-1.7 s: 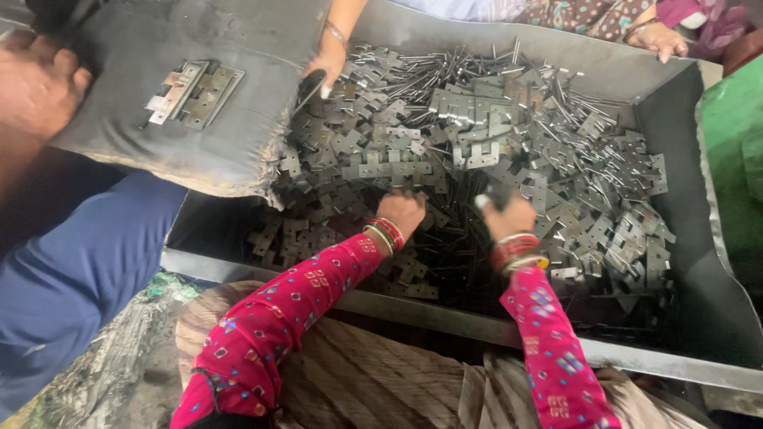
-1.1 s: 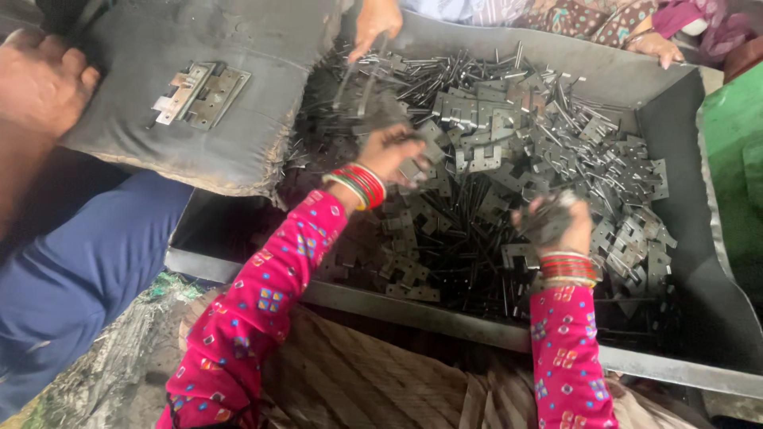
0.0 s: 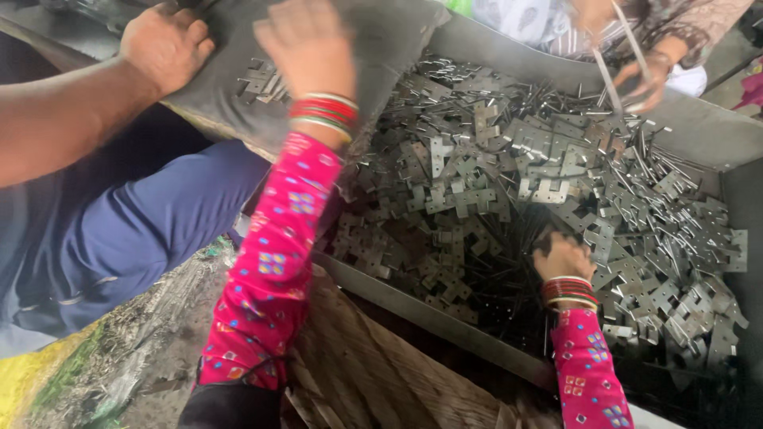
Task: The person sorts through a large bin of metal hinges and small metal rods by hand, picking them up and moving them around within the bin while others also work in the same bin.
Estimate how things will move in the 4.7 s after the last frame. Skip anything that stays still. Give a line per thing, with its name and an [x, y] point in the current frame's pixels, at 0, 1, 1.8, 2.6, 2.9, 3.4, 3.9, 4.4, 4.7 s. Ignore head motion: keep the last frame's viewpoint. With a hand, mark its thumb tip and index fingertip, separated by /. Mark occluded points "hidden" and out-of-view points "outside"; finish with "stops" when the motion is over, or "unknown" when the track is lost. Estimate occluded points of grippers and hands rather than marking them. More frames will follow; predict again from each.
steel hinge with pin: hidden [534, 232] [520, 233] [281, 25] [258, 63] stops
steel hinge with pin: hidden hidden hidden [618, 265] [612, 264] [658, 277] [523, 247] [527, 239] [461, 151]
left hand: [349, 32]/outside [472, 240]/[470, 242] [509, 247]/[511, 228] [267, 32]/[265, 31] [392, 57]/[382, 46] [466, 263]/[467, 259] [460, 234]/[461, 232] [528, 244]/[515, 222] [463, 182]/[471, 163]
right hand: [538, 254]/[555, 239] [516, 256]/[533, 255] [545, 237]/[525, 239] [634, 255]/[635, 259] [615, 266]/[630, 258] [642, 274]/[654, 257] [512, 249]/[525, 239] [548, 240]/[526, 239] [551, 251]/[572, 246]

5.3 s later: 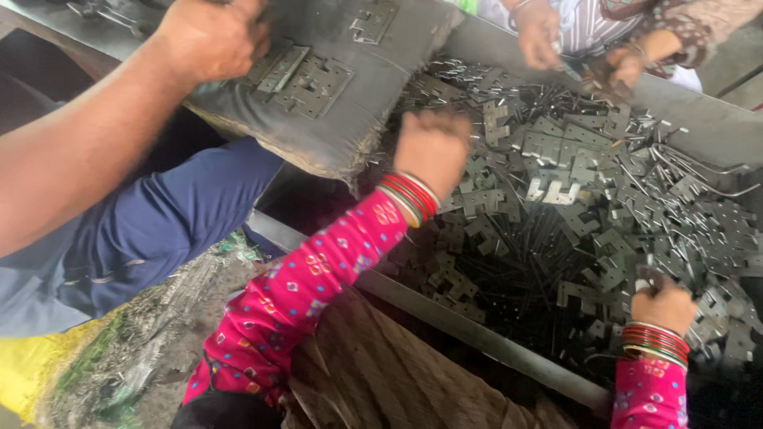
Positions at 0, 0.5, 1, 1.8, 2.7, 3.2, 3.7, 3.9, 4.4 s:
steel hinge with pin: hidden hidden [498, 216] [512, 239] [488, 135] [243, 39] [251, 57] stops
rusty steel hinge: hidden hidden hidden hidden [625, 259] [615, 265] [685, 294] [624, 260] [534, 244]
left hand: [448, 148]/[451, 127] [463, 266]/[464, 263] [498, 215]/[491, 205] [498, 248]/[496, 232] [466, 150]/[479, 133] [234, 39]/[232, 32] [465, 241]/[468, 235] [450, 240]/[453, 230] [488, 207]/[505, 175]
right hand: [644, 283]/[645, 277] [592, 247]/[587, 244] [516, 252]/[528, 241] [525, 248]/[520, 238] [644, 269]/[658, 259] [632, 273]/[642, 256] [741, 293]/[690, 273] [609, 255]/[609, 248] [529, 252]/[539, 238]

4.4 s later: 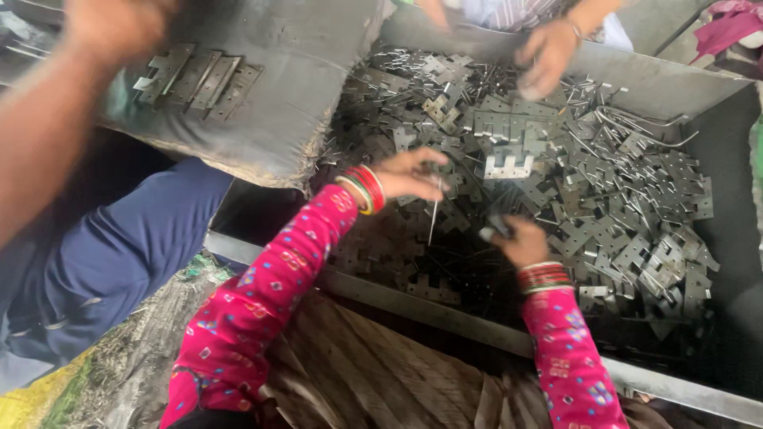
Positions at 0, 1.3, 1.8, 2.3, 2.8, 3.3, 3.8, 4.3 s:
rusty steel hinge: [496, 226] [311, 67] [265, 103] [265, 103] [265, 103] [265, 103] hidden hidden
rusty steel hinge: hidden hidden [608, 235] [513, 236] [488, 234] [564, 217] [478, 235] [251, 74]
left hand: [438, 198]/[452, 163] [308, 85]/[305, 60] [425, 198]/[424, 194] [417, 237]/[418, 236] [450, 182]/[438, 182] [424, 167]/[432, 149] [467, 248]/[470, 218] [266, 86]/[260, 62]
right hand: [491, 234]/[499, 220] [552, 250]/[561, 239] [650, 237]/[641, 234] [498, 243]/[517, 241] [476, 246]/[493, 230] [544, 226]/[545, 216] [494, 220]/[471, 225] [575, 272]/[602, 267]

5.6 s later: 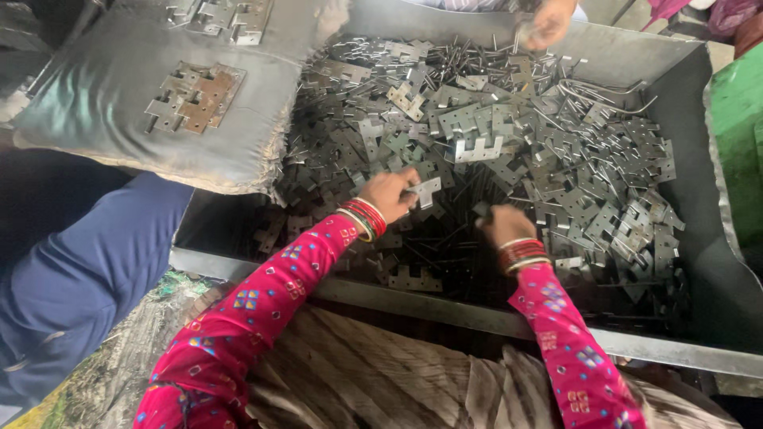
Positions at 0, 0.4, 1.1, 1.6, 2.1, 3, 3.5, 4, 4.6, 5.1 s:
steel hinge with pin: [423, 191] [445, 195] [254, 72] [204, 108] [204, 108] [204, 108] hidden hidden hidden hidden
steel hinge with pin: hidden hidden hidden [525, 195] [520, 215] [524, 233] [442, 216] [221, 74] hidden hidden
left hand: [414, 199]/[413, 185] [451, 197]/[444, 186] [252, 93]/[245, 82] [399, 191]/[400, 188] [405, 222]/[406, 215] [400, 152]/[397, 143] [425, 215]/[431, 188] [236, 85]/[222, 56] [403, 246]/[402, 248] [407, 243]/[407, 232]
right hand: [478, 223]/[493, 218] [531, 219]/[508, 216] [524, 222]/[544, 213] [566, 199]/[569, 195] [503, 222]/[499, 212] [528, 217]/[525, 208] [468, 232]/[466, 217] [543, 226]/[569, 225] [631, 228]/[619, 225] [522, 202]/[528, 205]

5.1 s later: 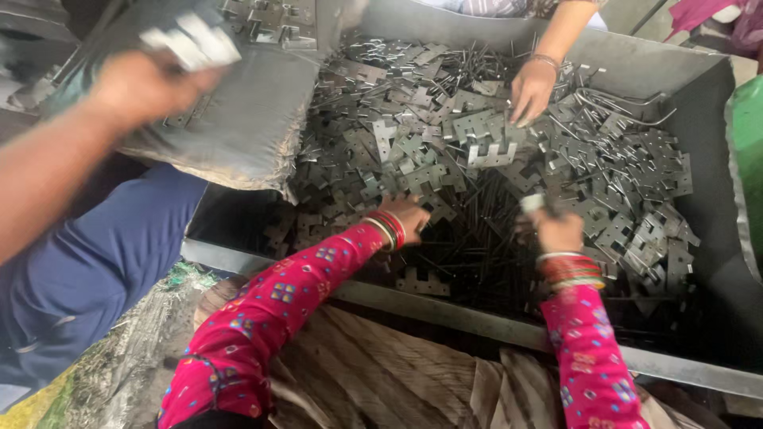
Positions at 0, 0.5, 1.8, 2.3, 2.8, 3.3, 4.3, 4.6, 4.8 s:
steel hinge with pin: hidden [445, 186] hidden [212, 96] [212, 96] [212, 96] hidden hidden hidden
steel hinge with pin: hidden hidden hidden hidden [423, 163] [412, 141] [263, 105] [212, 93] [212, 93]
left hand: [414, 241]/[414, 230] [423, 169]/[431, 147] [225, 80]/[211, 56] [411, 262]/[411, 261] [415, 149]/[413, 135] [395, 140]/[394, 117] [211, 82]/[206, 67] [364, 126]/[365, 112] [427, 260]/[425, 255]
right hand: [531, 206]/[536, 209] [511, 210]/[525, 203] [556, 222]/[574, 214] [619, 223]/[613, 205] [428, 228]/[445, 223] [518, 197]/[517, 194] [554, 258]/[583, 253] [560, 232]/[578, 235] [615, 222]/[606, 219]

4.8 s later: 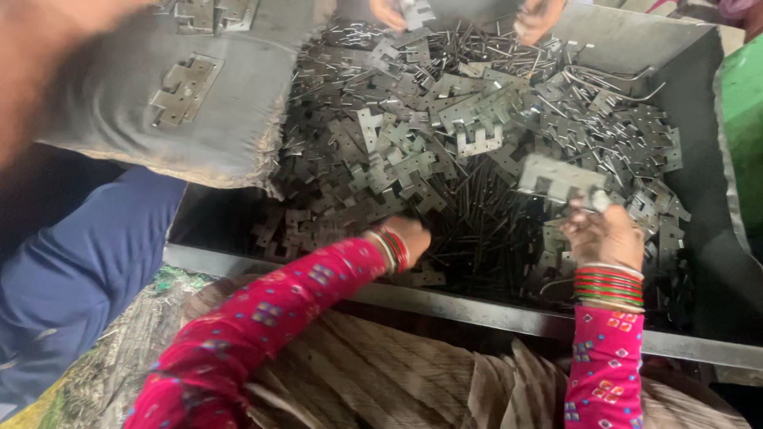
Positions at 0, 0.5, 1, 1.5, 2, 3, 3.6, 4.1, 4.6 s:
steel hinge with pin: hidden hidden [429, 182] [385, 126] [431, 179] [369, 121] [223, 97] [223, 97] hidden
notched steel hinge leaf: [563, 181] [569, 194] [447, 234] [523, 225] hidden hidden hidden hidden hidden
steel hinge leaf and pin: hidden hidden hidden hidden hidden hidden [559, 244] [554, 214] [475, 251]
left hand: [418, 250]/[416, 245] [413, 238]/[415, 235] [425, 181]/[417, 165] [381, 100]/[388, 104] [417, 199]/[412, 170] [365, 150]/[367, 139] [369, 149]/[365, 130] [422, 211]/[431, 200] [409, 218]/[418, 204]
right hand: [604, 200]/[595, 197] [538, 205]/[537, 181] [442, 247]/[447, 234] [527, 199]/[513, 193] [477, 227]/[474, 223] [551, 259]/[588, 262] [546, 248]/[553, 237] [533, 214]/[532, 218] [472, 260]/[491, 252]

